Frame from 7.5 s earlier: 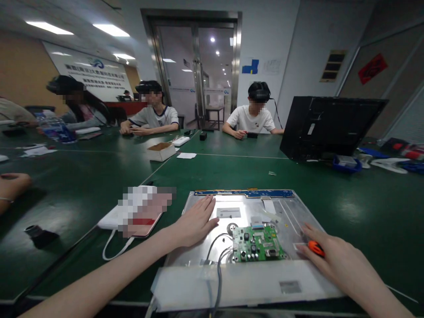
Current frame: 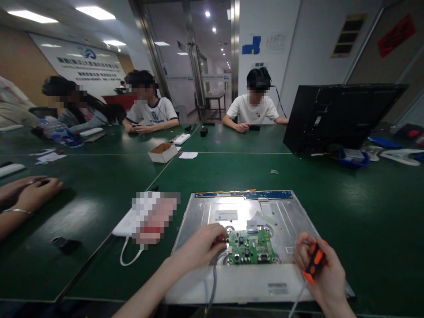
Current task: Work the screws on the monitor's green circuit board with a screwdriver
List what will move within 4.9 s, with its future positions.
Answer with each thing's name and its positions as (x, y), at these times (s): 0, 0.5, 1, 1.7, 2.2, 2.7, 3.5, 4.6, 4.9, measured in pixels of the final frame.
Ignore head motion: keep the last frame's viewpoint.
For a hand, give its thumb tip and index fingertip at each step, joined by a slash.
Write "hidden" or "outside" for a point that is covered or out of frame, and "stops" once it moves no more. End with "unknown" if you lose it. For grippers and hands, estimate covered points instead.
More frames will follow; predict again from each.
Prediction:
orange and black screwdriver: (312, 269) (311, 268) (309, 271) (308, 275) (309, 273) (308, 274) (308, 274) (281, 218) (279, 214)
left hand: (222, 245)/(224, 246) (222, 242)/(227, 246) (222, 241)/(224, 246) (220, 240)/(224, 241) (220, 234)/(222, 241) unknown
right hand: (315, 237)/(300, 246) (316, 236)/(300, 245) (313, 238)/(300, 247) (313, 240)/(300, 250) (312, 240)/(299, 250) (310, 240)/(298, 250) (311, 241)/(299, 250) (278, 238)/(264, 209) (271, 220)/(271, 222)

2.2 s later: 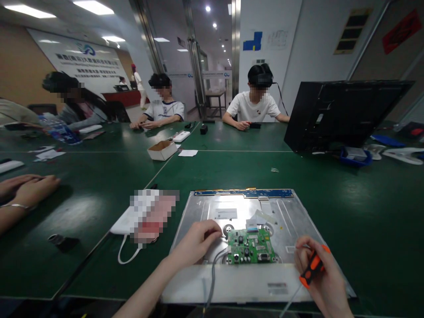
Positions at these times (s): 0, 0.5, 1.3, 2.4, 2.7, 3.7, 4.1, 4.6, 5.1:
orange and black screwdriver: (309, 274) (308, 274) (308, 274) (281, 217) (279, 213) (280, 212) (264, 213) (236, 214) (263, 233)
right hand: (313, 240)/(299, 250) (311, 240)/(298, 250) (311, 240)/(299, 249) (278, 237)/(264, 208) (271, 219)/(271, 221) (272, 212)/(272, 217) (263, 214)/(259, 219) (236, 214)/(233, 215) (253, 246)/(245, 229)

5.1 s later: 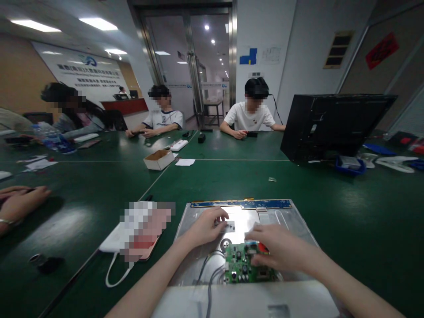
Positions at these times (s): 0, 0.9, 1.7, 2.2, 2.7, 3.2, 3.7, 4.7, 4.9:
orange and black screwdriver: (262, 248) hidden (272, 235) (271, 253) (263, 255) (264, 256) (259, 265) stops
green circuit board: (246, 263) (246, 253) (245, 239) (247, 266) stops
left hand: (224, 224)/(228, 223) (226, 224)/(228, 227) (231, 225)/(229, 228) (235, 245)/(231, 241) (234, 245)/(230, 242) (232, 236)/(229, 237) (229, 226)/(226, 231) stops
right hand: (251, 263)/(244, 244) (268, 261)/(252, 253) (258, 234)/(249, 228) (267, 286)/(253, 253) (259, 288)/(240, 238) (260, 285)/(239, 239) (254, 297)/(234, 246) (252, 293)/(235, 252) (252, 297)/(235, 250)

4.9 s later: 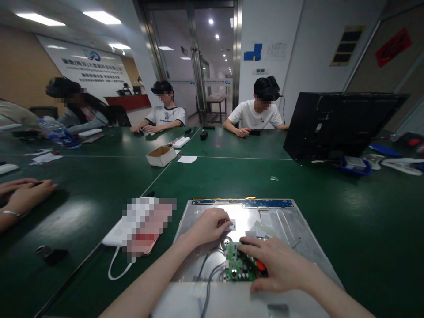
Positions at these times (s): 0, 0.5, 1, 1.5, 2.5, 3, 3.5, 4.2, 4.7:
orange and black screwdriver: (261, 265) (298, 223) (286, 217) (287, 221) (283, 222) (269, 214) (257, 208) stops
left hand: (230, 223)/(227, 228) (227, 219)/(227, 222) (226, 216)/(229, 221) (227, 214)/(227, 218) (228, 220)/(228, 222) (228, 224)/(227, 223) (219, 229)/(225, 225) (225, 229)/(225, 231) (226, 230)/(225, 232)
right hand: (252, 295)/(236, 248) (303, 202)/(286, 197) (287, 197)/(277, 206) (286, 200)/(278, 210) (285, 203)/(279, 214) (276, 190)/(270, 210) (258, 203)/(259, 206) (254, 202)/(258, 211) (255, 201)/(259, 210)

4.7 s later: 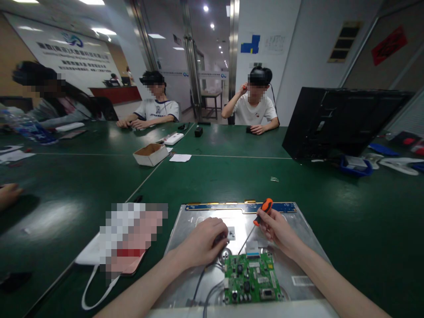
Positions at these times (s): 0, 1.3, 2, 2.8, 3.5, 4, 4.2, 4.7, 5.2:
left hand: (225, 241)/(224, 243) (220, 250)/(226, 251) (227, 270)/(229, 267) (224, 264)/(228, 264) (226, 264)/(231, 265) stops

